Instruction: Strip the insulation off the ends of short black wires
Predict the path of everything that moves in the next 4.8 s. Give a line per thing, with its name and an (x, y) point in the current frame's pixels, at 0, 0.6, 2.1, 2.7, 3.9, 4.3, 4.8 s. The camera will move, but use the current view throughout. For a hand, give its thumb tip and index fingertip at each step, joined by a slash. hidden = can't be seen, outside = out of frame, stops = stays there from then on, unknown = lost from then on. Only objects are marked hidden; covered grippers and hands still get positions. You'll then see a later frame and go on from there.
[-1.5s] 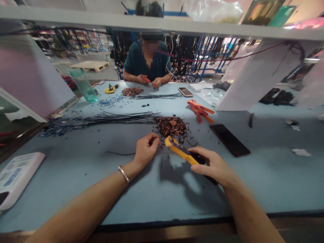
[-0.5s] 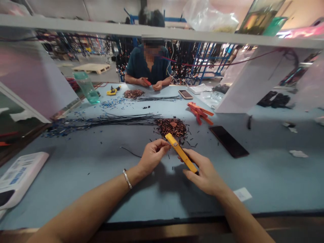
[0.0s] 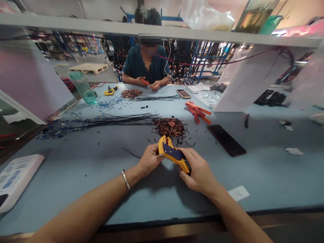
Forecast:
yellow and black wire stripper: (175, 155) (177, 154) (188, 156) (187, 156) (191, 150) (178, 159) (178, 170)
short black wire: (139, 157) (139, 157) (138, 152) (140, 153) (139, 151) (136, 150) (144, 148)
left hand: (174, 152)/(172, 154) (174, 152)/(172, 155) (164, 144)/(165, 145) (166, 145)/(167, 147) (164, 144)/(164, 147) (160, 141)/(160, 143) (170, 154)/(172, 155)
right hand: (183, 168)/(176, 150) (182, 164)/(178, 158) (192, 169)/(182, 162) (191, 169)/(181, 162) (188, 159)/(186, 157) (182, 170)/(180, 154) (188, 158)/(183, 155)

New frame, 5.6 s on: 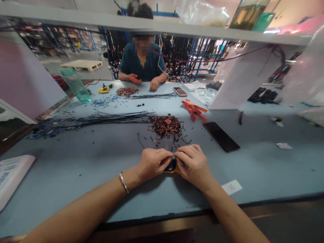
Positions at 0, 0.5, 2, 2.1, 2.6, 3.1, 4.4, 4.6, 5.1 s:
yellow and black wire stripper: (173, 166) (173, 166) (173, 167) (173, 167) (187, 152) (185, 150) (172, 155) (173, 154) (179, 151)
short black wire: (145, 148) (146, 149) (132, 151) (133, 150) (133, 150) (135, 149) (143, 149) (144, 148) (141, 149)
left hand: (170, 156)/(172, 158) (172, 157)/(173, 160) (158, 140)/(158, 137) (157, 139)/(158, 139) (157, 139)/(158, 139) (161, 143)/(162, 145) (172, 154)/(169, 159) (174, 152)/(166, 159) (167, 149)/(167, 153)
right hand: (179, 155)/(175, 159) (179, 155)/(176, 159) (177, 177)/(173, 155) (178, 175)/(174, 158) (193, 156)/(180, 154) (190, 163)/(177, 151) (179, 164)/(174, 153) (181, 164)/(176, 156) (184, 159)/(181, 155)

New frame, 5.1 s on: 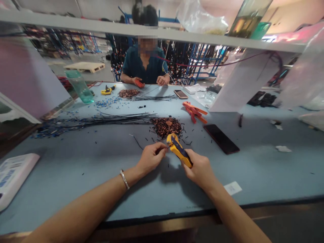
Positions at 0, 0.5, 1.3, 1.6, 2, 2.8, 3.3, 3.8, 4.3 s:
yellow and black wire stripper: (180, 151) (198, 147) (186, 154) (186, 154) (186, 154) (186, 155) stops
short black wire: (143, 149) (138, 149) (138, 151) (138, 151) (135, 150) (136, 150) stops
left hand: (168, 150)/(168, 154) (160, 145)/(163, 145) (162, 144)/(167, 144) (162, 144)/(166, 144) (162, 144)/(164, 145) stops
right hand: (185, 160)/(181, 156) (195, 156)/(186, 148) (189, 166)/(180, 160) (189, 167)/(179, 160) (190, 167)/(179, 160) (189, 169)/(178, 161) (188, 168)/(178, 162) (184, 169)/(178, 165) (180, 165)/(180, 167)

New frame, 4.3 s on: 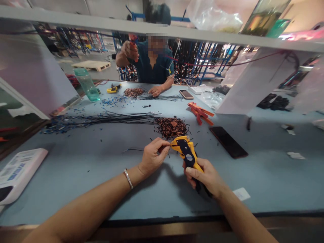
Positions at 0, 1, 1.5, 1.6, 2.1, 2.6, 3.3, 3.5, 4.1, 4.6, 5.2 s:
yellow and black wire stripper: (191, 159) (191, 157) (184, 157) (179, 166) (183, 170) (183, 170) (183, 170) (183, 170) (183, 170) (181, 172) (198, 157)
short black wire: (142, 151) (140, 150) (139, 149) (138, 149) (145, 149) (149, 150) (151, 151) (151, 150) (141, 149) (140, 149) (138, 148)
left hand: (168, 145)/(171, 148) (167, 145)/(169, 147) (164, 142)/(166, 143) (165, 143)/(167, 144) (174, 156)/(175, 157) (177, 162)/(177, 163) (179, 160)/(179, 164) (178, 160)/(178, 163) (167, 148)/(169, 150) (164, 145)/(166, 146) (162, 141)/(164, 141)
right hand: (186, 167)/(185, 169) (190, 166)/(184, 163) (186, 165)/(186, 150) (183, 171)/(180, 157) (194, 159)/(188, 152) (188, 159)/(183, 162) (188, 156)/(185, 159) (193, 154)/(190, 156) (198, 152)/(191, 148) (184, 186)/(181, 161) (204, 168)/(190, 157)

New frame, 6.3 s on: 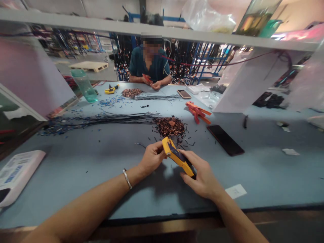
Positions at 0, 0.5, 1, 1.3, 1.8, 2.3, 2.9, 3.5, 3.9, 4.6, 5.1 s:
yellow and black wire stripper: (179, 158) (177, 156) (177, 154) (187, 151) (193, 152) (192, 156) (191, 157) (190, 158) (189, 159) (188, 157) (198, 152)
short black wire: (145, 148) (148, 148) (149, 147) (144, 146) (141, 148) (143, 146) (146, 143) (148, 143) (147, 142) (146, 143) (142, 142)
left hand: (173, 150)/(171, 153) (176, 154)/(173, 157) (176, 153)/(170, 159) (169, 147)/(170, 148) (164, 144)/(168, 143) (165, 144)/(167, 145) (167, 144)/(169, 147) (168, 145)/(170, 148) (167, 145)/(168, 148) (168, 147)/(169, 149) (163, 143)/(164, 145)
right hand: (185, 172)/(177, 152) (182, 167)/(179, 151) (184, 164)/(179, 155) (186, 159)/(185, 153) (195, 164)/(185, 156) (196, 166)/(184, 159) (196, 170)/(183, 162) (193, 170)/(182, 163) (187, 169)/(181, 166) (184, 165)/(183, 165) (201, 163)/(188, 154)

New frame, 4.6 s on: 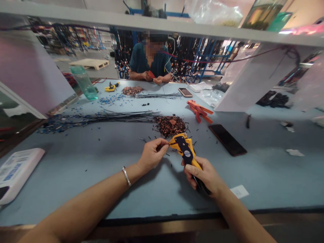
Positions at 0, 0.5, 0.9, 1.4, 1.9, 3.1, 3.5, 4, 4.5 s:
yellow and black wire stripper: (189, 157) (199, 152) (175, 176) (179, 175) (179, 175) (179, 175) (179, 175) (179, 177) (201, 155)
short black wire: (146, 142) (142, 141) (141, 141) (148, 144) (152, 147) (146, 145) (143, 144) (143, 141) (142, 141)
left hand: (168, 146)/(169, 148) (164, 143)/(164, 145) (163, 141)/(165, 142) (172, 152)/(173, 155) (175, 160)/(176, 162) (170, 150)/(172, 152) (164, 144)/(167, 144) (162, 141)/(164, 141) (162, 140)/(165, 140)
right hand: (185, 165)/(184, 165) (202, 164)/(189, 154) (181, 179)/(174, 165) (190, 163)/(187, 160) (185, 159)/(182, 161) (199, 150)/(195, 151) (200, 150)/(194, 148) (185, 188)/(177, 166) (207, 162)/(195, 155)

